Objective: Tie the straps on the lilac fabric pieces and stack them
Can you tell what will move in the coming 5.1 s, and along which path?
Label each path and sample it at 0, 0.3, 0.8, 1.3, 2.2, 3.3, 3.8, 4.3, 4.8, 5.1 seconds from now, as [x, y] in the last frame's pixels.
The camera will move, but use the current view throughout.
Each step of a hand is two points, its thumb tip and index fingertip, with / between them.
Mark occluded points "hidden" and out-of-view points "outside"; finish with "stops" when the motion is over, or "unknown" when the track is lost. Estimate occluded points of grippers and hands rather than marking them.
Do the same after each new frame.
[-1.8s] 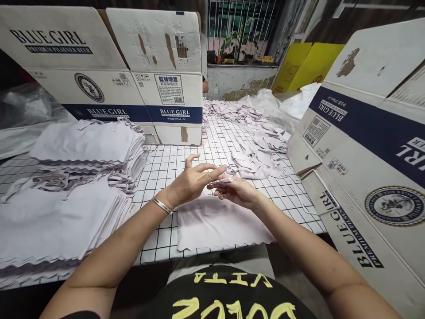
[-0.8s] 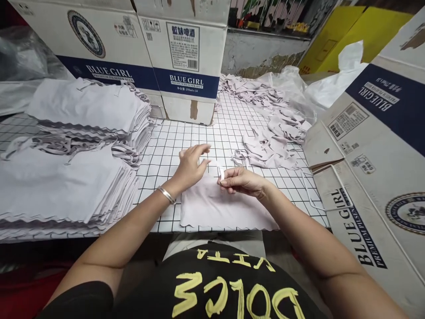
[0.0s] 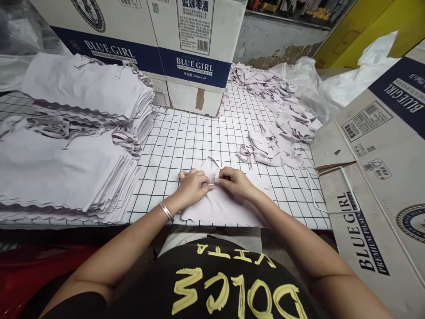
lilac camisole with straps: [224, 200] [224, 200] [224, 200] [225, 199] [228, 192] [232, 206] [233, 203] stops
left hand: [214, 187]/[211, 189] [214, 187]/[209, 189] [214, 186]/[209, 189] [211, 187]/[200, 190] [259, 234]/[269, 214] [266, 172]/[267, 171] [257, 165]/[253, 169] [240, 193]/[238, 189] [247, 188]/[241, 191] [246, 189]/[241, 193]
right hand: [216, 181]/[219, 183] [216, 182]/[219, 184] [216, 181]/[220, 184] [212, 179]/[216, 179] [253, 135]/[256, 127] [262, 193]/[259, 189] [277, 200]/[269, 211] [270, 173]/[264, 173] [252, 183]/[251, 179] [250, 187]/[252, 179]

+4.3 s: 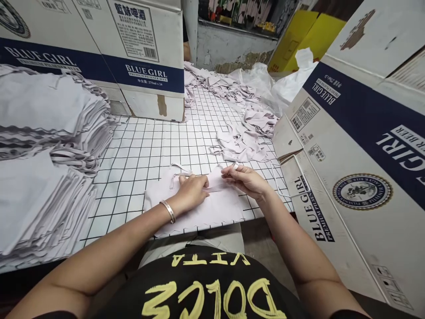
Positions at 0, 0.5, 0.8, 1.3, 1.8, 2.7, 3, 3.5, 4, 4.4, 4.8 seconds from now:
lilac camisole with straps: [198, 202] [196, 202] [197, 202] [197, 202] [198, 201] [36, 142] outside outside outside stops
lilac camisole with straps: [239, 146] [239, 146] [239, 146] [239, 146] [239, 146] [239, 146] [239, 146] [239, 146] [240, 146] [237, 143] [234, 127]
left hand: [210, 193]/[207, 189] [214, 188]/[210, 191] [214, 188]/[210, 193] [213, 189]/[209, 194] [191, 189]/[184, 182] unknown
right hand: [230, 170]/[226, 171] [216, 181]/[217, 178] [215, 186]/[217, 178] [216, 187]/[216, 181] [227, 180]/[236, 182] [152, 103]/[158, 98] outside [2, 229]/outside [231, 135]/[230, 135] [235, 120]/[238, 124] [259, 82]/[266, 81]

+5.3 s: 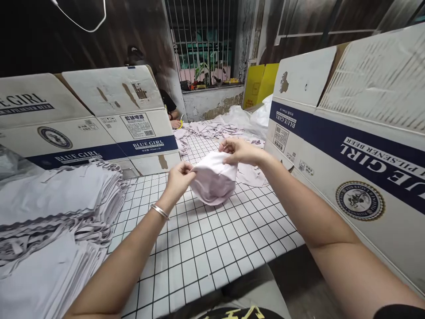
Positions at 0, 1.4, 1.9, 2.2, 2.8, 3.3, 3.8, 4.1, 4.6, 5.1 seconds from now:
lilac camisole with straps: [214, 177] [218, 228] [220, 223] [224, 222] [227, 211] [217, 209] [206, 215] [200, 211] [195, 211] [202, 200]
left hand: [198, 174]/[196, 172] [194, 185]/[188, 182] [222, 253]/[220, 250] [215, 212]/[213, 208] [230, 222]/[222, 216] [184, 206]/[191, 197] [175, 190]/[184, 195] [187, 183]/[193, 173] [174, 190]/[177, 187] [189, 193]/[186, 189]
right hand: [223, 164]/[220, 152] [204, 206]/[199, 194] [221, 219]/[221, 218] [199, 197]/[205, 196] [202, 181]/[209, 173] [216, 199]/[217, 197] [215, 178]/[219, 181] [201, 191]/[207, 189] [205, 187]/[210, 189] [207, 164]/[210, 167]

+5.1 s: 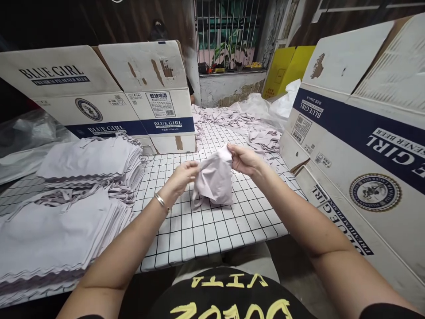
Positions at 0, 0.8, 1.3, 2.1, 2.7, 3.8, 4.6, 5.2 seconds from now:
lilac camisole with straps: [214, 179] [202, 152] [216, 131] [212, 135] [189, 119] [199, 217] [198, 215] [199, 213]
left hand: [205, 169]/[202, 166] [176, 108]/[173, 106] [166, 129]/[172, 122] [147, 114]/[153, 117] [136, 126]/[132, 128] [207, 232]/[214, 219] [179, 169]/[184, 166] [181, 158]/[184, 161]
right hand: [225, 145]/[228, 148] [237, 165]/[234, 165] [261, 93]/[263, 95] [274, 127]/[267, 120] [241, 114]/[242, 114] [267, 124]/[269, 124] [215, 247]/[206, 232] [196, 168]/[194, 173]

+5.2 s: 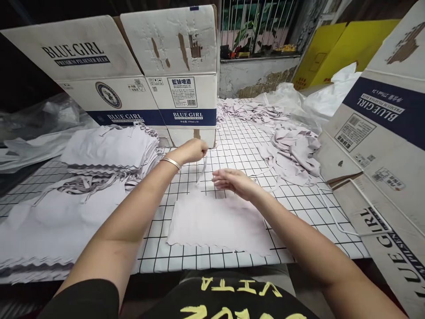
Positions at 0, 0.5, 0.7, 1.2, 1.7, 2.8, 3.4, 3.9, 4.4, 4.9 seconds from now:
lilac camisole with straps: [218, 222] [217, 221] [216, 223] [216, 224] [211, 228] [211, 229] [210, 227] [208, 225] [210, 224] [220, 220]
left hand: [201, 156]/[204, 160] [206, 175]/[208, 174] [202, 170]/[205, 172] [201, 210]/[198, 206] [201, 207]/[198, 209] [201, 207]/[197, 209] [201, 207]/[197, 210] [201, 205]/[199, 209] [198, 209]/[194, 208] [237, 225]/[237, 226]
right hand: [219, 171]/[215, 176] [219, 170]/[213, 172] [220, 184]/[218, 188] [212, 187]/[215, 184] [198, 203]/[204, 193] [197, 204]/[203, 196] [200, 204]/[200, 197] [201, 203]/[199, 194] [192, 191]/[199, 184] [255, 189]/[258, 186]

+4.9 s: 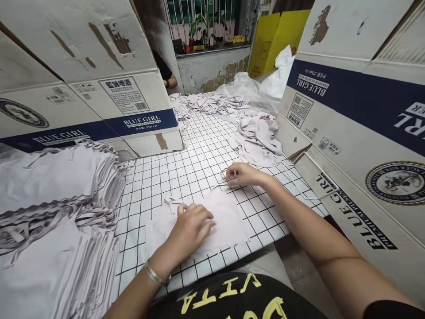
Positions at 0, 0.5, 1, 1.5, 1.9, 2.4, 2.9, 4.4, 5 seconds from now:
lilac camisole with straps: [199, 226] [204, 229] [204, 220] [201, 217] [205, 225] [202, 225] [198, 229] [195, 231] [194, 231]
left hand: [214, 226]/[215, 227] [220, 186]/[229, 192] [229, 192]/[232, 195] [221, 192]/[224, 194] [211, 185]/[216, 188] [207, 214]/[204, 213] [208, 211]/[208, 210] [209, 211]/[205, 217] [208, 213]/[205, 218]
right hand: [229, 182]/[231, 178] [238, 210]/[235, 204] [235, 214]/[239, 213] [236, 222]/[237, 223] [254, 236]/[250, 237] [217, 181]/[219, 179] [209, 202]/[214, 190] [214, 209]/[216, 204] [205, 209]/[214, 200]

